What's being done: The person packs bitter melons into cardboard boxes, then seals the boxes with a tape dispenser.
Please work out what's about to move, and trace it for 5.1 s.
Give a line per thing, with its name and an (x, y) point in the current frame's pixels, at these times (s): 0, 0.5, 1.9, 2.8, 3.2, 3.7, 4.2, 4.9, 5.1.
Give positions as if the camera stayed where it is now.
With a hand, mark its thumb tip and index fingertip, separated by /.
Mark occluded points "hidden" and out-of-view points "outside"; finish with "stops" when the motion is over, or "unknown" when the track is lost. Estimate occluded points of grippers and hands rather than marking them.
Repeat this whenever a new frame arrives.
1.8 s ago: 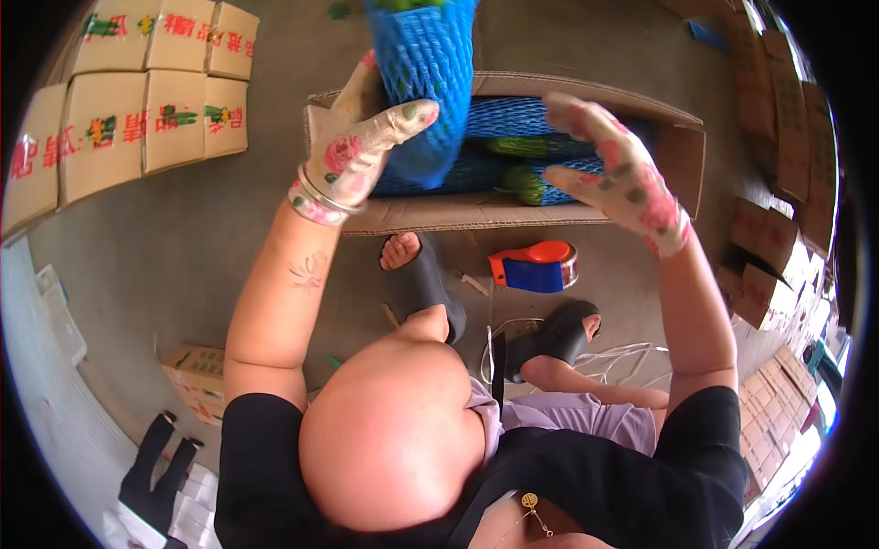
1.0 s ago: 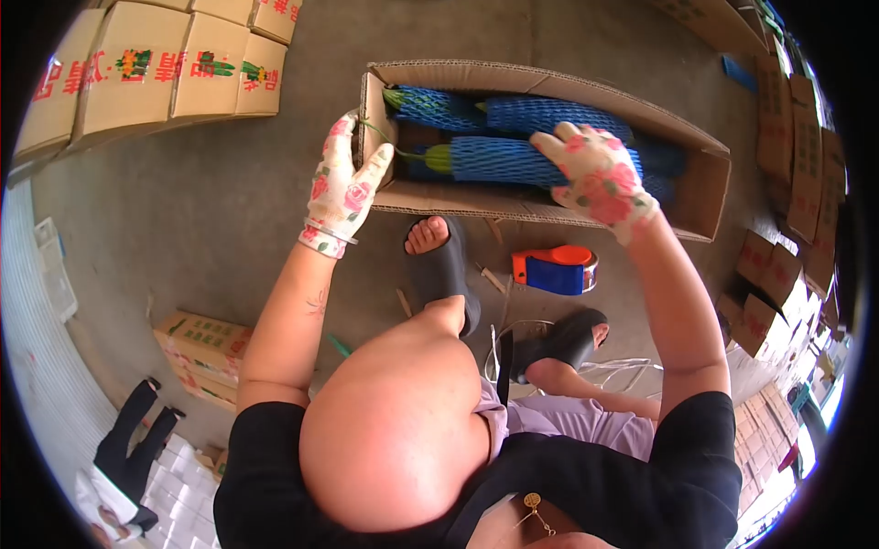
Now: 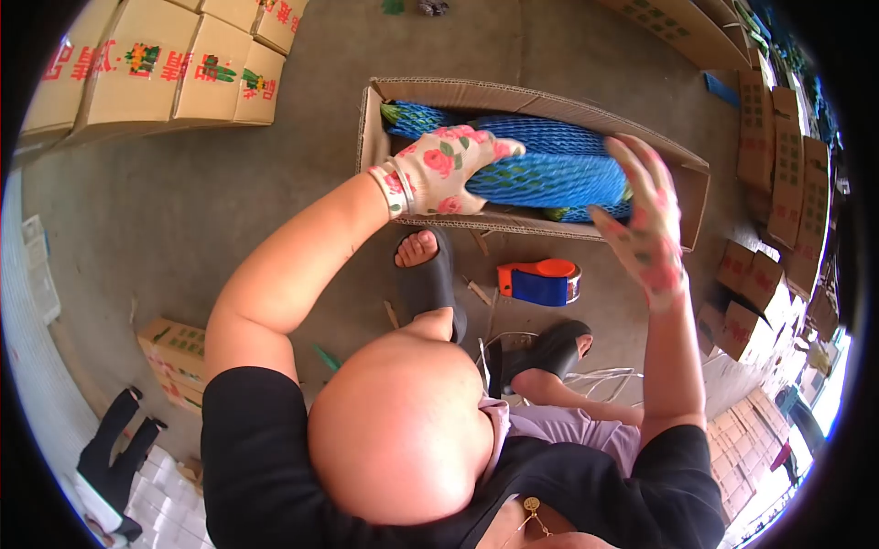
long-stemmed bitter melon in blue net: (529, 180) (493, 180) (487, 178) (487, 178) (481, 173) (471, 179) (480, 190) (467, 189) (471, 184)
bitter melon in blue net: (543, 136) (543, 136) (567, 145) (532, 131) (525, 131) stops
thick bitter melon in blue net: (597, 210) (597, 210) (597, 210) (597, 210) (597, 210) (604, 197) (609, 181) (606, 209) (606, 209)
slender curved bitter melon in blue net: (596, 159) (596, 159) (596, 159) (596, 159) (596, 159) (596, 159) (596, 159) (606, 174) (622, 176)
bitter melon in blue net: (426, 119) (426, 119) (476, 140) (499, 120) stops
left hand: (477, 196)/(515, 148) (444, 199)/(455, 156) (439, 158)/(442, 127) (486, 156)/(493, 121) (492, 195)/(525, 154) (492, 202)/(509, 161) (500, 211)/(517, 174) (522, 171)/(505, 151) (519, 161)/(509, 147)
right hand: (604, 202)/(614, 141) (525, 198)/(516, 158) (589, 168)/(590, 129) (570, 149)/(577, 131) (589, 189)/(579, 153) (590, 214)/(575, 179) (581, 202)/(579, 162) (632, 203)/(624, 172) (639, 204)/(632, 171)

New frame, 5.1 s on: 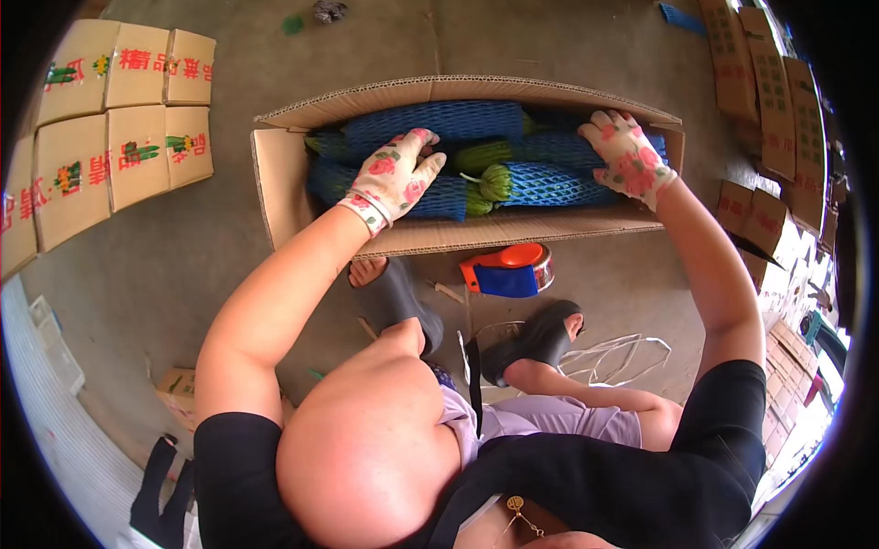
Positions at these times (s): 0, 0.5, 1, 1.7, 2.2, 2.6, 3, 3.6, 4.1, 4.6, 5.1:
long open cardboard box: (470, 165) (470, 165) (470, 165) (470, 165) (470, 165) (470, 165) (459, 172) (450, 157) (446, 166) (435, 175) (484, 170)
thick bitter melon in blue net: (552, 185) (552, 185) (552, 185) (541, 174) (529, 175) (537, 201) (537, 201) (537, 201) (494, 192) (542, 228) (591, 186)
slender curved bitter melon in blue net: (556, 148) (566, 153) (505, 147) (480, 156) (447, 175) stops
left hand: (440, 156)/(430, 142) (461, 158)/(442, 144) (403, 174)/(402, 136) (398, 169)/(398, 146) (424, 194)/(411, 145) (283, 197)/(257, 177) (328, 219)/(302, 171) (442, 232)/(457, 173) (443, 273)/(458, 240) (473, 218)/(489, 134) (505, 210)/(508, 152)
right hand: (600, 169)/(584, 133) (608, 172)/(604, 135) (577, 171)/(566, 140) (546, 193)/(532, 151) (533, 196)/(532, 152) (663, 168)/(672, 155) (605, 240)/(617, 185) (586, 187)/(599, 181) (497, 203)/(494, 161) (661, 192)/(649, 127) (643, 198)/(653, 163)

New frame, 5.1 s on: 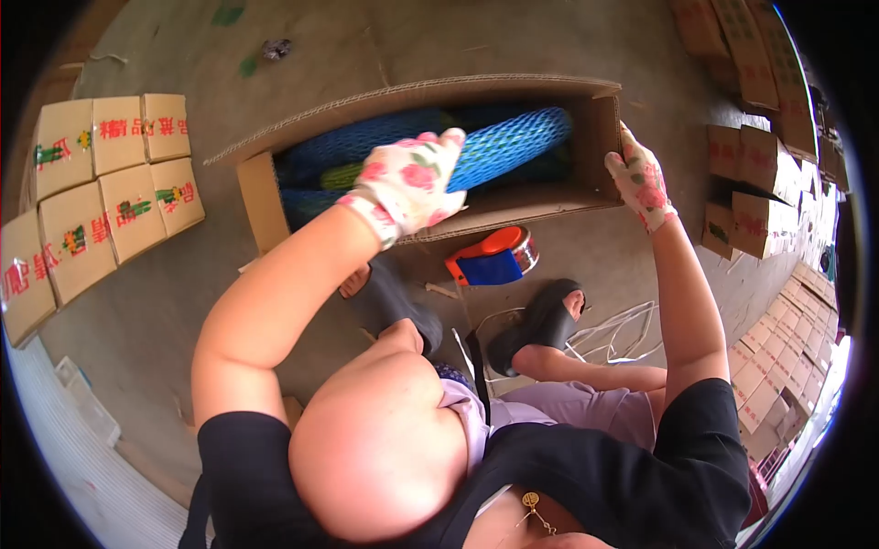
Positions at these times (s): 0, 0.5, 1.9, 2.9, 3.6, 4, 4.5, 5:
thick bitter melon in blue net: (488, 151) (523, 151) (533, 139) (671, 145) (430, 205) (471, 196) (463, 195) (447, 183)
slender curved bitter melon in blue net: (346, 176) (346, 176) (402, 167) (376, 118) (412, 34) (378, 166) (434, 158) (436, 150)
left hand: (454, 198)/(448, 142) (470, 182)/(479, 136) (350, 189)/(337, 166) (266, 214)/(276, 172) (406, 239)/(380, 141) (423, 238)/(406, 196) (412, 223)/(408, 178) (392, 145)/(393, 152)
right hand: (609, 156)/(613, 118) (613, 150)/(613, 117) (536, 163)/(537, 118) (654, 156)/(683, 91) (451, 49)/(434, 2) (444, 176)/(418, 135) (480, 166)/(473, 136) (499, 196)/(478, 158)

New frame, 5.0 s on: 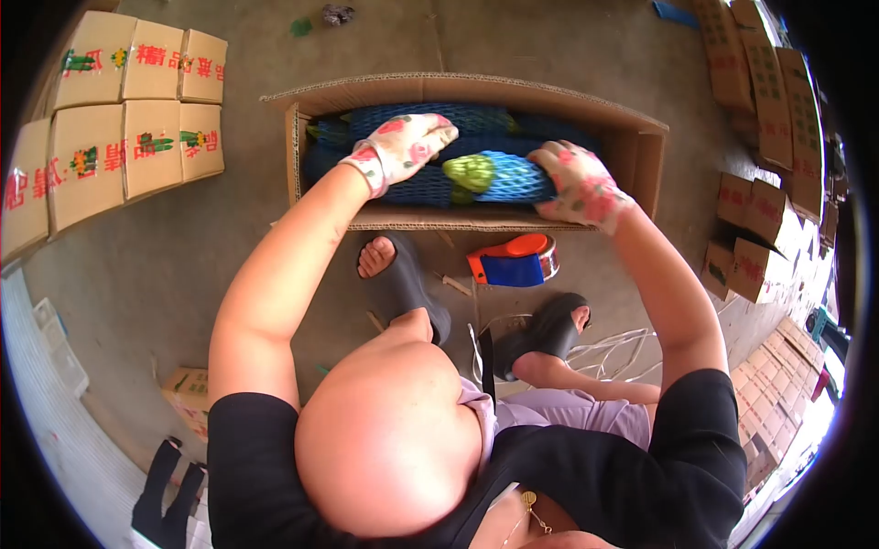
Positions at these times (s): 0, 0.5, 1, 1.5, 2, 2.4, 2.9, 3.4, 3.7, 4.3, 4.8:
long-stemmed bitter melon in blue net: (405, 185) (405, 185) (405, 185) (405, 185) (405, 185) (396, 179) (395, 192) (397, 188) (392, 191) (384, 141) (371, 127)
bitter melon in blue net: (439, 117) (439, 117) (439, 117) (439, 117) (439, 117) (439, 117) (439, 117) (439, 117) (432, 119) (486, 118) (525, 122)
thick bitter melon in blue net: (508, 177) (747, 191) (498, 153) (510, 150) stops
slender curved bitter melon in blue net: (494, 145) (500, 154) (235, 123) (418, 106) (495, 167) (496, 166) (480, 169) (500, 175) (500, 175) (500, 175) (492, 174)
left hand: (457, 130)/(450, 139) (519, 175)/(522, 136) (213, 118)/(232, 93) (405, 156)/(378, 85) (449, 157)/(446, 122) (412, 208)/(403, 161) (401, 209)/(400, 170) (394, 212)/(398, 169) (391, 212)/(394, 168) (390, 171)/(374, 119) (377, 156)/(360, 107)
right hand: (543, 200)/(530, 162) (692, 200)/(708, 146) (520, 177)/(509, 139) (537, 186)/(535, 161) (552, 211)/(552, 179) (570, 204)/(571, 173) (531, 204)/(530, 171) (541, 143)/(536, 125) (498, 132)/(510, 110) (555, 144)/(568, 125) (533, 204)/(526, 167)

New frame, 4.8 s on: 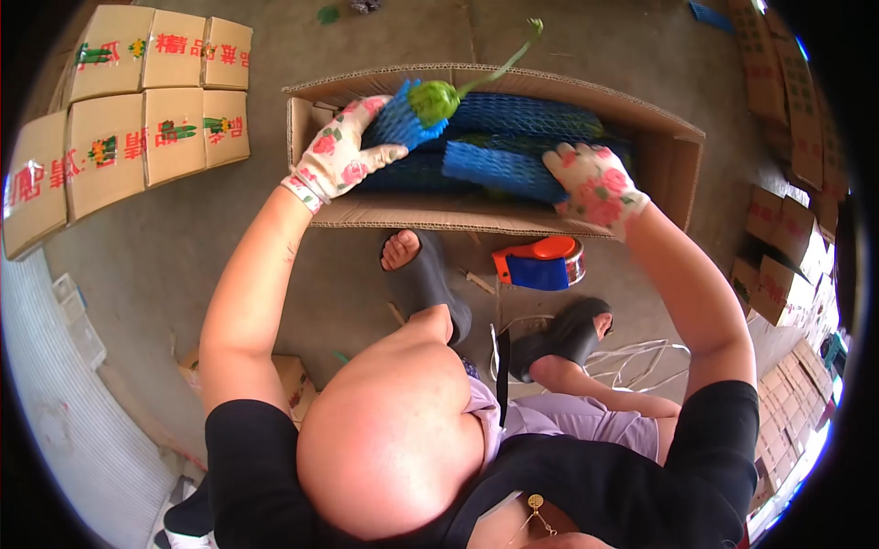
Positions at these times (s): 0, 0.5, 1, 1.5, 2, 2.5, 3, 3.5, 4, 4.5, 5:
long-stemmed bitter melon in blue net: (398, 121) (414, 144) (444, 121) (445, 135) stops
thick bitter melon in blue net: (529, 144) (529, 144) (529, 144) (529, 144) (529, 144) (529, 144) (529, 144) (580, 195) (591, 197) (633, 206) (608, 194)
slender curved bitter melon in blue net: (522, 173) (536, 191) (536, 191) (536, 194) (518, 181) (514, 172) (582, 137) (740, 189) (734, 190) stops
left hand: (404, 151)/(387, 99) (414, 172)/(411, 121) (444, 146)/(433, 108) (450, 156)/(442, 107) (449, 186)/(453, 155) (431, 190)/(431, 155) (462, 160)/(448, 169) (525, 174)/(507, 174) (531, 186)/(506, 182) (591, 175)/(565, 214) (525, 208)/(511, 175)
right hand: (562, 207)/(558, 168) (569, 146)/(596, 118) (620, 155)/(637, 131) (579, 214)/(576, 180) (512, 196)/(504, 151) (529, 174)/(537, 146) (670, 194)/(666, 153) (751, 303)/(762, 251) (746, 304)/(757, 258) (745, 304)/(757, 258) (743, 295)/(753, 255)

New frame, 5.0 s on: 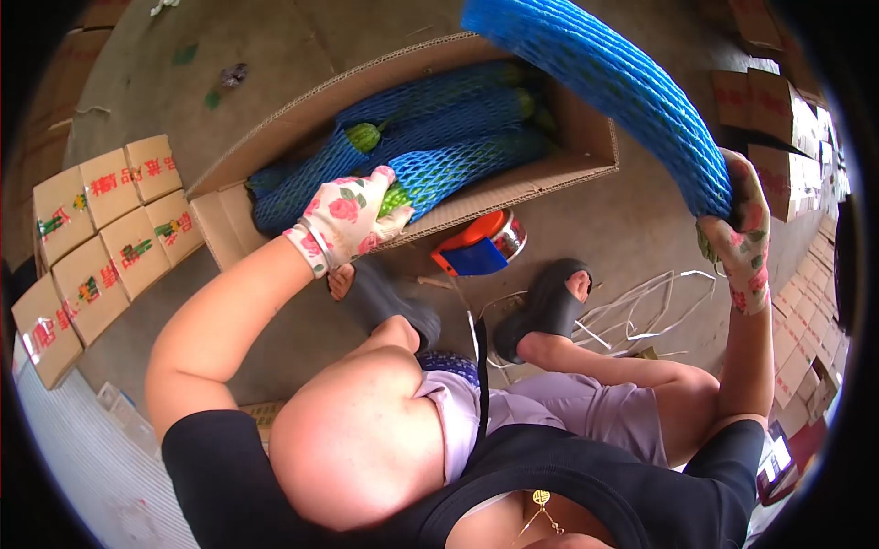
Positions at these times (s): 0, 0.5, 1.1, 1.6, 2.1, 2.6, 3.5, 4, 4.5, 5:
long-stemmed bitter melon in blue net: (313, 176) (313, 176) (313, 176) (313, 176) (313, 176) (313, 176) (298, 189) (314, 221) (317, 210) (297, 207)
thick bitter melon in blue net: (453, 167) (454, 177) (440, 198) (336, 232) (305, 250) (266, 236) (355, 177) (266, 185) (285, 175) (277, 171)
slender curved bitter melon in blue net: (629, 82) (608, 88) (486, 126) (417, 154) (412, 192) (407, 194) (394, 199) stops
left hand: (402, 212)/(382, 183) (418, 205)/(403, 211) (426, 234)/(388, 209) (266, 259)/(269, 205) (241, 277)/(239, 231) (234, 252)/(223, 205) (300, 197)/(301, 139) (289, 234)/(297, 208) (300, 233)/(289, 206) (359, 191)/(361, 139)
right hand: (710, 214)/(706, 155) (700, 213)/(697, 154) (603, 196)/(588, 138) (509, 196)/(501, 153) (476, 210)/(451, 175) (338, 257)/(334, 206) (405, 230)/(393, 164) (306, 199)/(292, 153) (312, 185)/(313, 142) (505, 93)/(525, 79)

